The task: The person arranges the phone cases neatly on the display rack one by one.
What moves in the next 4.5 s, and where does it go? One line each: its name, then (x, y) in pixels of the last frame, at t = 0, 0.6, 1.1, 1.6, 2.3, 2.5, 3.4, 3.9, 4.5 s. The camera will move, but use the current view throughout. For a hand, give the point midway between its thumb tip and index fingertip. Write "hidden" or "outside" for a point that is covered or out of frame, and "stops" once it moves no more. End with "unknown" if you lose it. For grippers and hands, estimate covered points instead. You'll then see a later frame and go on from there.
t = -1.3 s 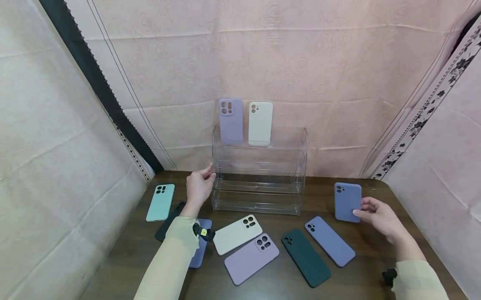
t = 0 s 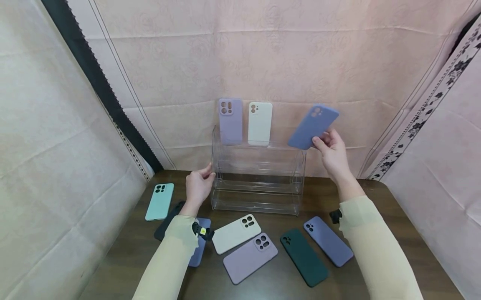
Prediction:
blue phone case: (313, 127) (301, 112) (294, 118) (288, 125) (293, 126) stops
right hand: (313, 131) (306, 115) (299, 119) (297, 123) (302, 123) (302, 122) (307, 133) (315, 158) (316, 189)

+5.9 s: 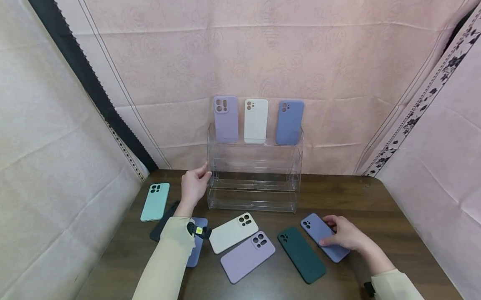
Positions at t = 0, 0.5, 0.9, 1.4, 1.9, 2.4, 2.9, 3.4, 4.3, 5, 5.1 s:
blue phone case: (325, 238) (325, 237) (325, 237) (325, 237) (326, 237) (328, 237) (327, 231) (323, 222) (283, 198) (257, 154) (256, 149)
right hand: (320, 231) (319, 232) (320, 232) (322, 231) (325, 227) (328, 227) (328, 219) (326, 213) (290, 193) (264, 153) (263, 149)

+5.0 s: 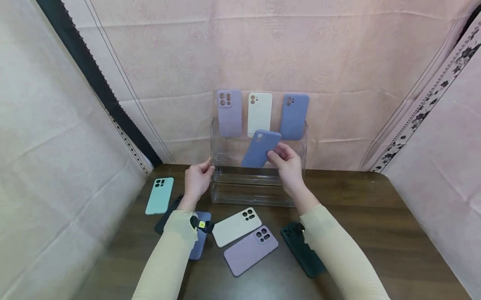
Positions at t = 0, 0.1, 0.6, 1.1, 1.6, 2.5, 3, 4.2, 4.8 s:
blue phone case: (261, 149) (260, 144) (247, 135) (237, 137) (231, 140) stops
right hand: (268, 148) (267, 144) (254, 134) (243, 135) (237, 137) (241, 145) (256, 171) (293, 231) (295, 234)

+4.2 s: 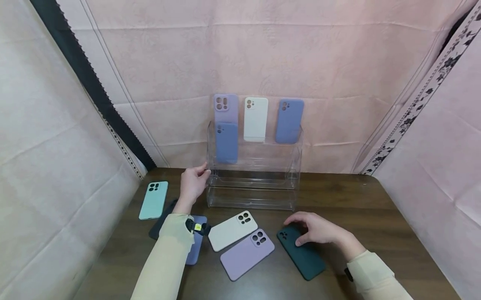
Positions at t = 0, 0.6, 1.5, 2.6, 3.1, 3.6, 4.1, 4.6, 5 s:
dark green phone case: (301, 253) (301, 253) (301, 251) (301, 249) (300, 245) (302, 243) (302, 238) (291, 216) (282, 195)
right hand: (289, 233) (290, 236) (289, 236) (291, 233) (293, 229) (297, 223) (298, 219) (295, 203) (288, 187)

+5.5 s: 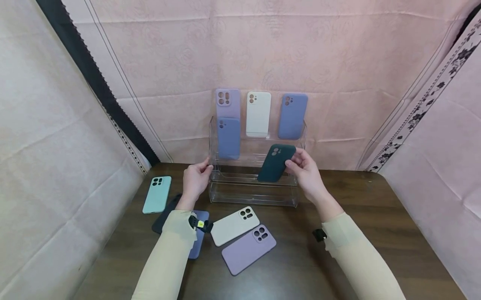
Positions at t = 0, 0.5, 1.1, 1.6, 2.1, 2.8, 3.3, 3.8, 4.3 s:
dark green phone case: (276, 163) (270, 145) (265, 136) (263, 139) (259, 139) stops
right hand: (285, 156) (280, 138) (273, 129) (272, 130) (267, 129) (262, 129) (264, 130) (265, 134) (282, 147)

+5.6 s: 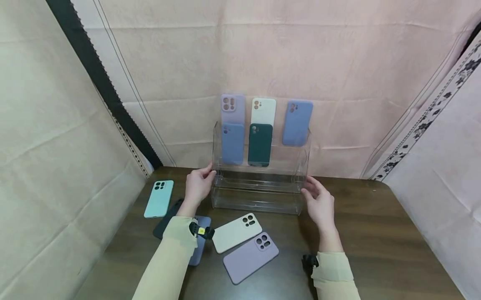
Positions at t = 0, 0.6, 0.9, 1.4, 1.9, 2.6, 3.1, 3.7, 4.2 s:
left hand: (212, 166) (211, 170) (207, 172) (224, 189) (252, 222) (254, 244) (254, 249) (255, 258) (258, 260)

